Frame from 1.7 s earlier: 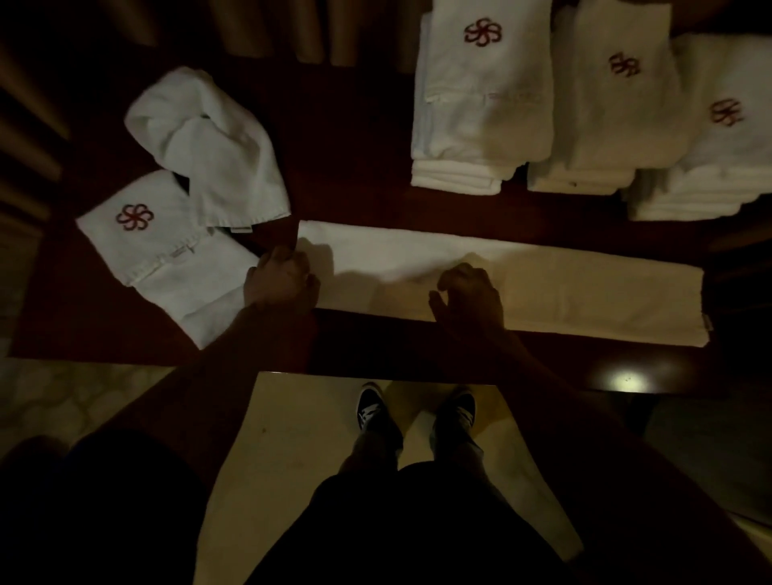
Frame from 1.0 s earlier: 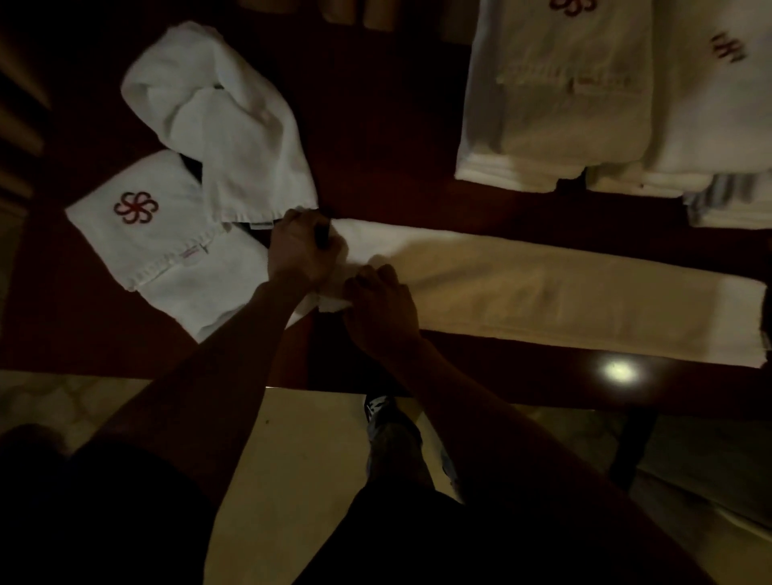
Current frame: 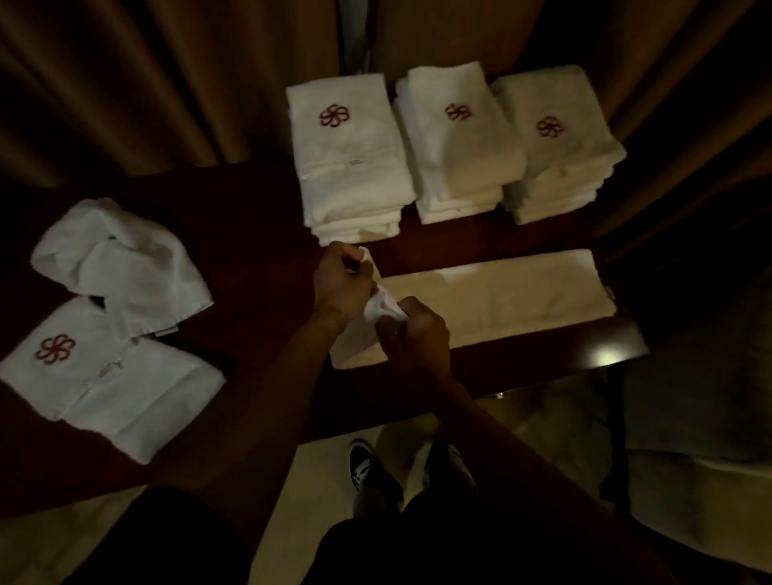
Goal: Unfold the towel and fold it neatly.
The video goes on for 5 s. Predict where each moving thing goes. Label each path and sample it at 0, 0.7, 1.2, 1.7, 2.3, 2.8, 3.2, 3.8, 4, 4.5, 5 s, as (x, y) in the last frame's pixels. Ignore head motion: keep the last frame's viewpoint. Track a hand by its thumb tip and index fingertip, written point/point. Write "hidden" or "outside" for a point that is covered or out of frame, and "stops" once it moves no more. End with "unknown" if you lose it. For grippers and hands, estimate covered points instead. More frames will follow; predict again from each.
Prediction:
white towel with blue flower logo: (464, 304) (482, 289) (508, 298) (521, 305) (522, 293) (445, 299) (421, 302) (409, 311) (405, 322) (410, 338) (431, 330)
left hand: (367, 263)/(363, 259) (454, 289)/(445, 278) (522, 273)/(510, 255) (575, 263)/(573, 243) (570, 238)/(566, 229) (444, 242)/(456, 235) (353, 280)/(367, 271) (367, 317)/(358, 287) (370, 313)/(351, 317) (389, 335)/(367, 329) (412, 331)/(404, 286)
right hand: (384, 310)/(395, 322) (476, 320)/(488, 312) (543, 294)/(556, 289) (607, 301)/(617, 307) (602, 285)/(607, 283) (482, 295)/(489, 293) (385, 330)/(394, 325) (387, 356)/(414, 322) (405, 356)/(427, 326) (432, 352)/(459, 341) (463, 332)/(473, 309)

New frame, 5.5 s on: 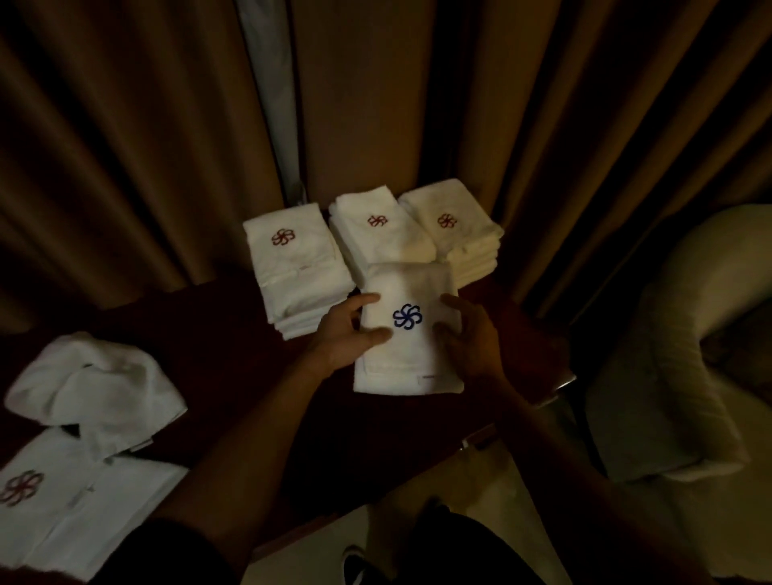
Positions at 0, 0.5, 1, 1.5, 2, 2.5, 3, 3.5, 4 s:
white towel with blue flower logo: (409, 327) (325, 250) (294, 242) (296, 247) (289, 240) stops
white towel with red flower logo: (103, 388) (103, 388) (103, 388) (103, 388) (103, 388) (103, 388) (105, 385) (124, 382) (133, 376)
left hand: (393, 332)/(381, 298) (308, 258)/(291, 228) (280, 254)/(264, 235) (291, 244)/(262, 227) (266, 240)/(229, 225) (103, 413)/(68, 392) (107, 462)/(89, 435) (124, 446)/(123, 433) (211, 409)/(207, 399)
right hand: (439, 325)/(445, 298) (354, 239)/(352, 215) (316, 239)/(313, 223) (303, 246)/(315, 215) (270, 238)/(287, 196) (135, 387)/(132, 334) (166, 441)/(153, 441) (194, 435)/(189, 406) (199, 420)/(206, 406)

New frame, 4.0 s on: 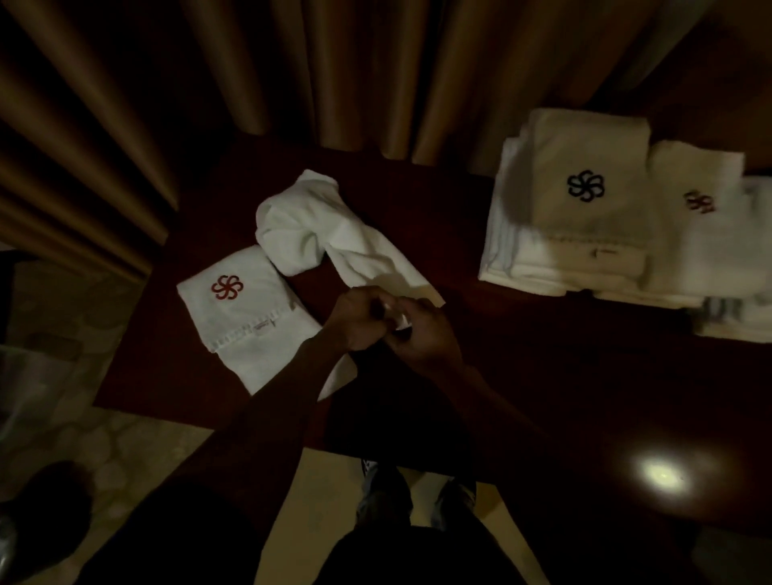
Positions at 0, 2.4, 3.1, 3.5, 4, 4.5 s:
white towel with red flower logo: (335, 239) (503, 378) (605, 288) (609, 317) (614, 344) (609, 322)
left hand: (399, 324)/(398, 310) (424, 319)/(416, 315) (500, 217)/(466, 231) (534, 234)/(493, 244) (442, 268)/(429, 264) (440, 208)/(453, 181)
right hand: (385, 328)/(392, 314) (714, 411)/(702, 395) outside outside outside outside

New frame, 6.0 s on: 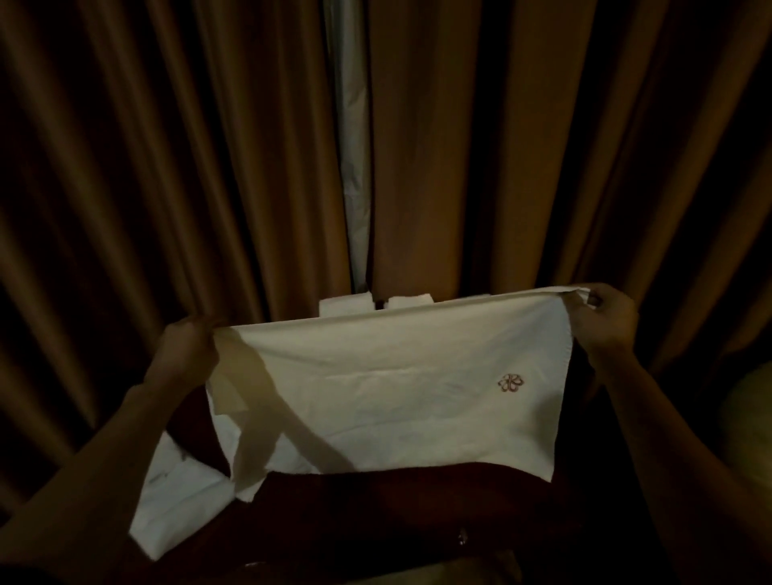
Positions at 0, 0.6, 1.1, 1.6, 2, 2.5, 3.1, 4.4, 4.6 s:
white towel with red flower logo: (388, 388) (392, 446) (368, 467) (382, 462) (391, 460) (392, 471) (397, 460) (346, 452) (341, 451)
left hand: (199, 344)/(216, 327) (187, 374)/(201, 360) (221, 409)/(232, 403) (262, 413)/(260, 413) (286, 418)/(283, 408) (372, 474)/(356, 443) (381, 458)/(359, 425) (216, 481)/(211, 468) (211, 477)/(209, 461)
right hand: (571, 291)/(574, 289) (591, 340)/(593, 338) (531, 379)/(538, 378) (492, 390)/(496, 392) (485, 397)/(493, 393) (451, 465)/(471, 441) (446, 440)/(465, 412) (265, 478)/(281, 442) (263, 468)/(276, 438)

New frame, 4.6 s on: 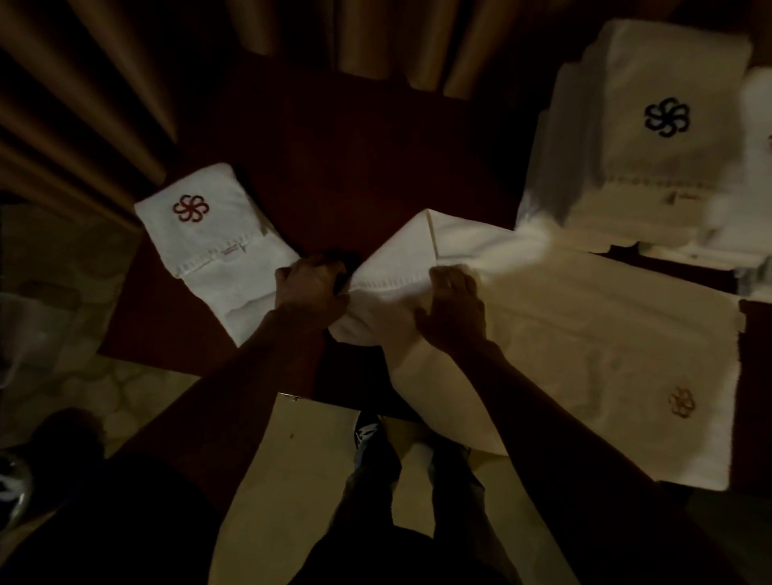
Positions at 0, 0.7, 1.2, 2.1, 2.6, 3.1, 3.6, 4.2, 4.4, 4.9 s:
white towel with red flower logo: (543, 344) (537, 332) (535, 330) (536, 337) (549, 349) (551, 352) (550, 352) (546, 351) (544, 352) (542, 344)
left hand: (349, 295)/(344, 268) (362, 252)/(354, 234) (381, 262)/(371, 225) (363, 313)/(356, 315) (343, 319)/(337, 333) (358, 322)/(354, 339) (387, 370)/(356, 352) (374, 388)/(360, 358) (348, 415)/(360, 341) (406, 402)/(375, 338)
right hand: (418, 308)/(437, 269) (375, 272)/(408, 235) (387, 264)/(419, 223) (427, 373)/(446, 336) (457, 377)/(472, 334) (463, 375)/(478, 331) (453, 378)/(475, 332) (453, 382)/(476, 337) (454, 387)/(478, 336) (487, 389)/(516, 351)

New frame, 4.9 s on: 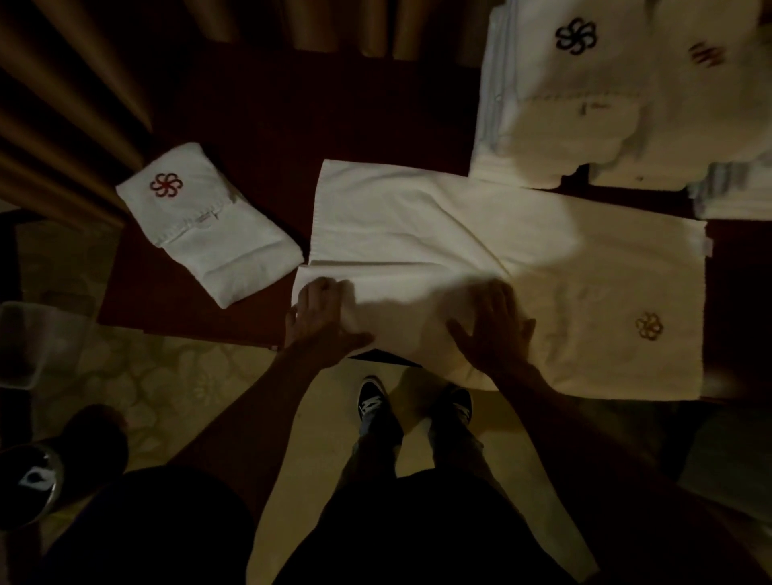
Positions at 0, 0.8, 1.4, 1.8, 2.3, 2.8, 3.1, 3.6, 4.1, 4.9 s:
white towel with red flower logo: (504, 280) (501, 282) (497, 281) (509, 282) (508, 283) (508, 283) (508, 283) (504, 287) (503, 295) (525, 296)
left hand: (374, 339)/(342, 285) (363, 296)/(344, 294) (450, 350)/(427, 268) (468, 348)/(436, 270) (471, 349)/(441, 283) (404, 383)/(380, 374) (380, 371)/(366, 375) (383, 367)/(371, 355) (378, 367)/(374, 358) (392, 327)/(387, 318)
right hand: (451, 323)/(477, 287) (474, 314)/(499, 274) (539, 343)/(592, 296) (554, 331)/(598, 277) (574, 342)/(622, 297) (567, 419)/(619, 386) (569, 414)/(607, 404) (577, 394)/(576, 403) (584, 404)/(586, 405) (651, 379)/(653, 354)

